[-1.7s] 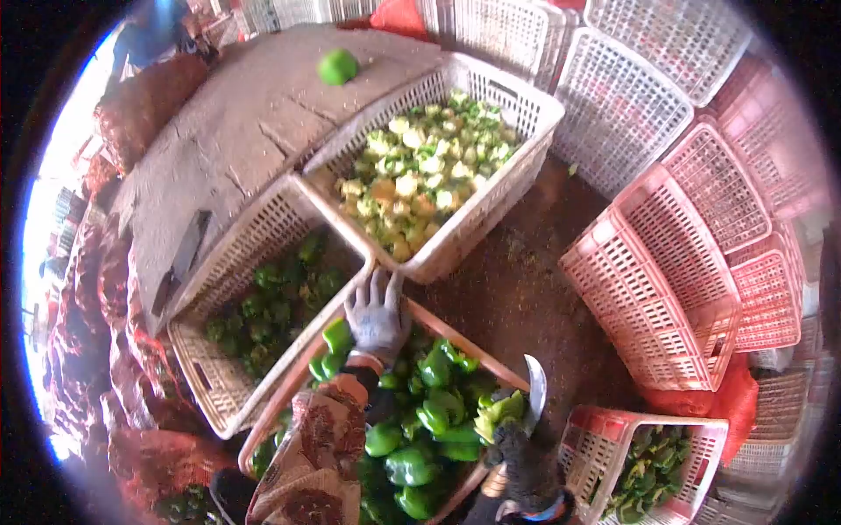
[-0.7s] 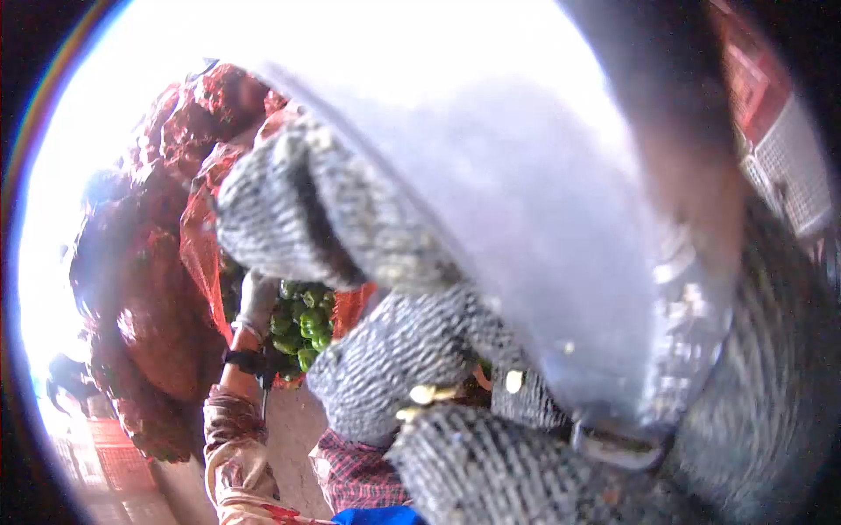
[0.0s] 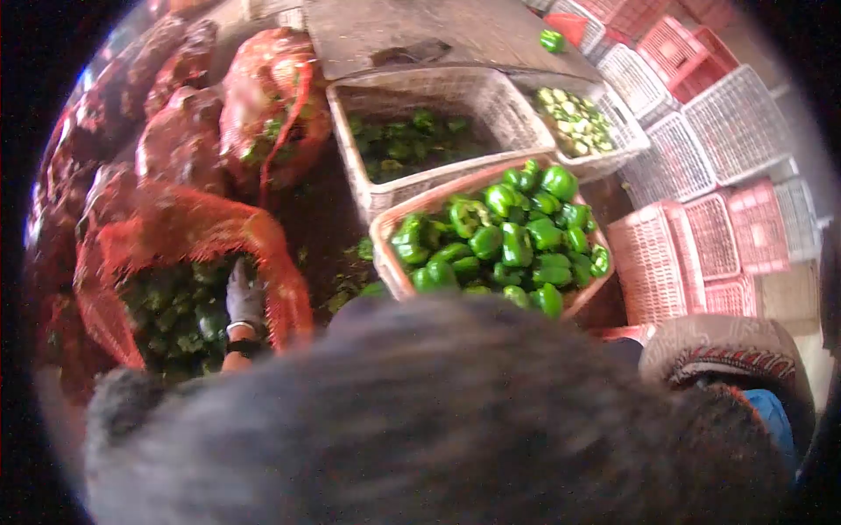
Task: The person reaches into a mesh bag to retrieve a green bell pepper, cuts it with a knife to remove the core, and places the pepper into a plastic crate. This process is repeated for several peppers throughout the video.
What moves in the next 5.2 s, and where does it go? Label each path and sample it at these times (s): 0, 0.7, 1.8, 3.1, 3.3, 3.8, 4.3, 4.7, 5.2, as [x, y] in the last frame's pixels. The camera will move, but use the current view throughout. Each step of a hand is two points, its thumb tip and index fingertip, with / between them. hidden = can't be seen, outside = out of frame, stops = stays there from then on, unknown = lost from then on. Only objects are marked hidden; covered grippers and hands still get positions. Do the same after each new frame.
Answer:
curved knife with wooden handle: [543, 317] [477, 317] [562, 362] [595, 433] [599, 442] [648, 455] [561, 418] [543, 403] [552, 391]
yellowish green bell pepper: hidden [247, 299] [567, 327] [551, 460] [555, 459] [589, 406] [547, 401] [526, 391] [529, 381]
left hand: [254, 276]/[242, 257] [236, 297]/[232, 294] [567, 351]/[539, 304] [540, 488]/[552, 435] [546, 468]/[564, 427] [588, 444]/[591, 365] [544, 438]/[533, 348] [536, 413]/[529, 362] [548, 400]/[535, 358]
right hand: [376, 422]/[351, 395] [482, 349]/[461, 320] [559, 378]/[555, 377] [554, 494]/[546, 436] [582, 484]/[577, 451] [656, 426]/[683, 401] [542, 423]/[552, 376] [518, 419]/[524, 377] [519, 399]/[540, 370]

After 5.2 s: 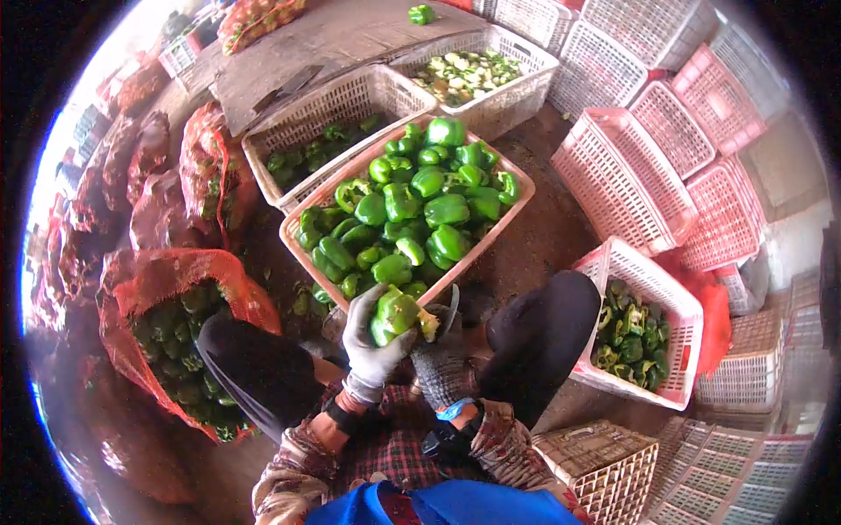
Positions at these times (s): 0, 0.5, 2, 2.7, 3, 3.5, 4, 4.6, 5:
curved knife with wooden handle: [447, 328] hidden [403, 354] [212, 340] [276, 338] [316, 311] [327, 309] [369, 314] [348, 301]
yellowish green bell pepper: [397, 318] [588, 261] hidden hidden hidden hidden hidden hidden hidden
bright green bell pepper: hidden hidden [229, 365] [193, 342] [238, 336] [288, 339] [289, 311] [335, 291] [310, 310]
left hand: [411, 331]/[384, 290] [599, 285]/[582, 228] [235, 357]/[220, 373] [204, 374]/[182, 316] [256, 368]/[225, 308] [272, 377]/[260, 276] [249, 345]/[278, 318] [214, 459]/[202, 443] [263, 379]/[215, 318]
right hand: [402, 340]/[427, 308] [453, 299]/[454, 286] [366, 338]/[381, 325] [222, 363]/[226, 358] [283, 358]/[287, 348] [301, 333]/[299, 311] [298, 318]/[311, 278] [359, 292]/[353, 298] [319, 319]/[331, 276]

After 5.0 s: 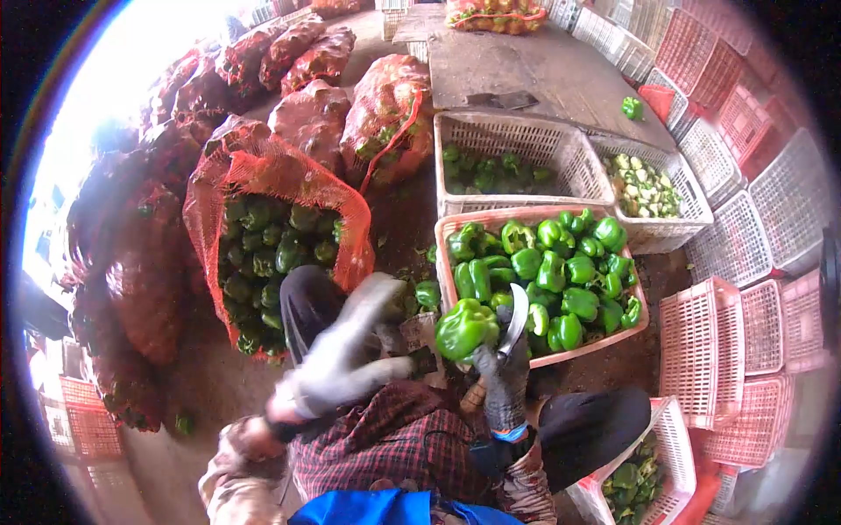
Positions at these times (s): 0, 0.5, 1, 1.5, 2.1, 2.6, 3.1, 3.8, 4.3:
curved knife with wooden handle: [506, 344] [519, 329] [568, 314] [548, 317] [552, 307] [619, 311] [607, 343] [618, 267] [469, 371]
bright green bell pepper: [467, 329] [487, 328] [526, 307] [527, 299] [529, 305] hidden hidden hidden hidden
left hand: [399, 366]/[390, 284] [504, 351]/[478, 299] [495, 277]/[528, 284] [536, 314]/[528, 271] [538, 291]/[526, 284] [547, 273]/[541, 249] [535, 302]/[535, 258] [242, 321]/[242, 314] [297, 259]/[278, 235]
right hand: [476, 344]/[498, 312] [483, 340]/[503, 298] [551, 326]/[546, 314] [537, 303]/[528, 305] [528, 288]/[518, 292] [615, 297]/[599, 304] [600, 328]/[595, 328] [622, 252]/[626, 246] [469, 324]/[489, 317]

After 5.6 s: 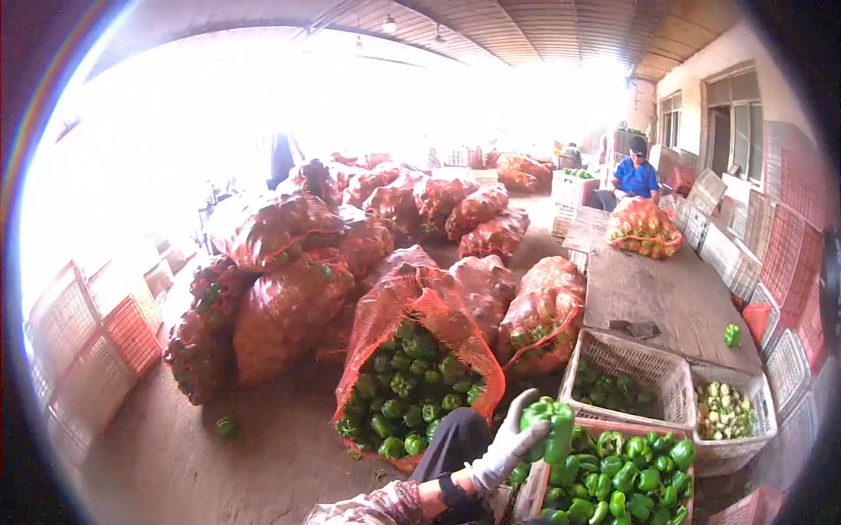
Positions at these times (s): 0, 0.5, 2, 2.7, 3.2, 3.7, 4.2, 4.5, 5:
curved knife with wooden handle: hidden [616, 512] [648, 517] [679, 523] outside [705, 459] [605, 524] [604, 517] [592, 508]
glossy green bell pepper: [547, 429] [596, 505] [644, 507] [668, 499] hidden hidden hidden hidden hidden
large green bell pepper: [453, 369] [453, 369] [453, 369] [453, 369] [453, 369] [453, 369] [453, 369] [449, 363] [442, 394]
left hand: [549, 424]/[538, 393] [591, 523]/[602, 488] outside/[657, 483] [675, 487]/[680, 493] [665, 490]/[678, 465] [413, 377]/[413, 372] [453, 372]/[438, 359] [455, 360]/[440, 357] [423, 393]/[437, 384]
right hand: [547, 508]/[567, 491] [580, 520]/[614, 494] [640, 508]/[646, 500] [679, 517]/[664, 517] [656, 524]/[650, 523] [711, 432]/[707, 432] [595, 518]/outside [587, 518]/outside [585, 494]/[585, 496]

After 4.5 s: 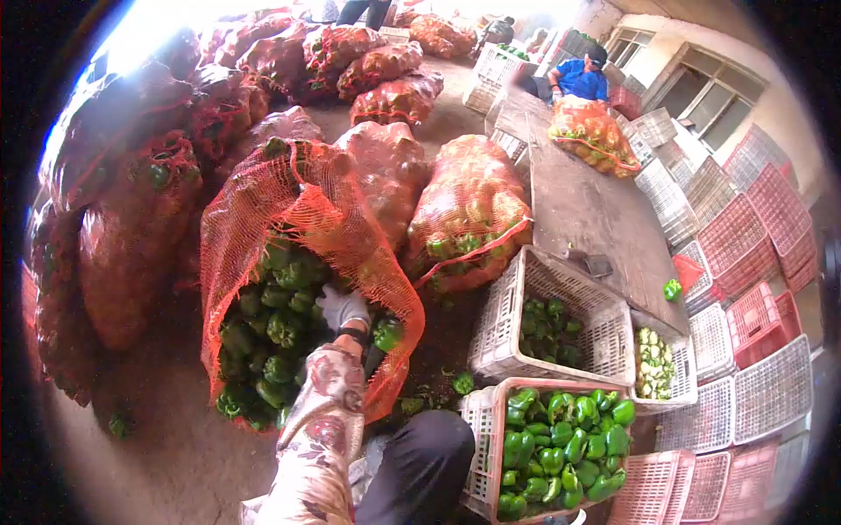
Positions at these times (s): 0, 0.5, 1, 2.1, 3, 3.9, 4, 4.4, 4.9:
curved knife with wooden handle: [578, 518] [572, 518] [573, 503] outside outside outside outside outside outside
large green bell pepper: [344, 289] [354, 382] [566, 493] [585, 522] outside outside outside outside outside
left hand: [356, 290]/[332, 285] [333, 404]/[346, 374] outside/[569, 471] outside/[573, 500] outside outside/[605, 516] outside/[611, 518] outside outside
right hand: [561, 519]/outside [564, 506]/[560, 501] [537, 508]/[552, 482] outside outside outside outside outside outside

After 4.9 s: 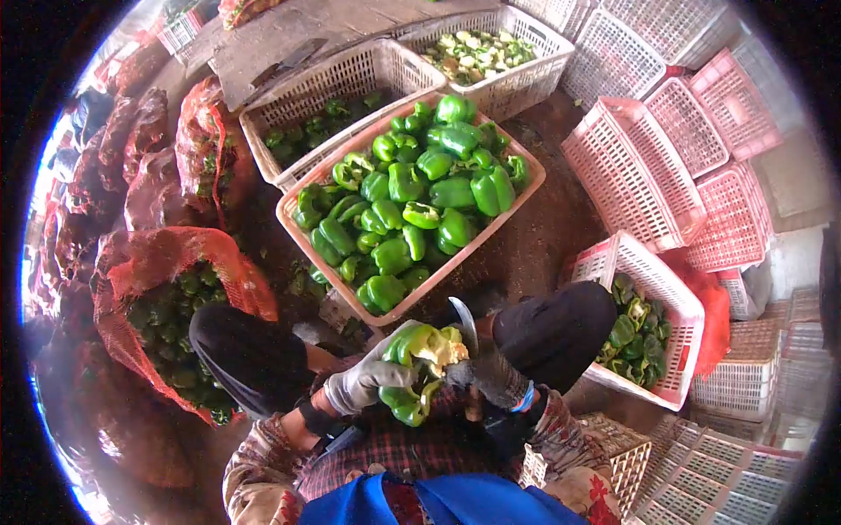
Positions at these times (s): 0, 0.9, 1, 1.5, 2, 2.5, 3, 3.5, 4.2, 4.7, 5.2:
curved knife with wooden handle: [472, 348] [566, 141] [574, 201] [553, 236] [534, 267] [435, 249] [431, 258] [409, 269] [456, 196] [378, 242] [380, 307]
large green bell pepper: [418, 367] [399, 287] [423, 272] [684, 325] hidden hidden hidden hidden hidden hidden hidden
light green bell pepper: hidden hidden hidden hidden hidden hidden hidden [147, 338] [344, 219] [342, 231] [318, 257]
green bell pepper: hidden hidden hidden hidden hidden hidden hidden [149, 313] [426, 192] [405, 186] [405, 186]
left hand: [405, 375]/[427, 330] [385, 282]/[405, 267] [401, 265]/[425, 256] [608, 308]/[620, 258] [189, 350]/[189, 347] [218, 306]/[203, 292] [224, 300]/[213, 292] [140, 357]/[145, 325] [348, 241]/[339, 203] [347, 248]/[341, 204] [306, 271]/[305, 233]
right hand: [441, 369]/[436, 350] [558, 98]/[549, 104] [580, 160]/[566, 161] [531, 285]/[527, 279] [517, 274]/[517, 264] [409, 270]/[413, 261] [415, 280]/[422, 275] [383, 275]/[393, 249] [428, 191]/[444, 177] [383, 271]/[383, 264] [380, 325]/[382, 311]

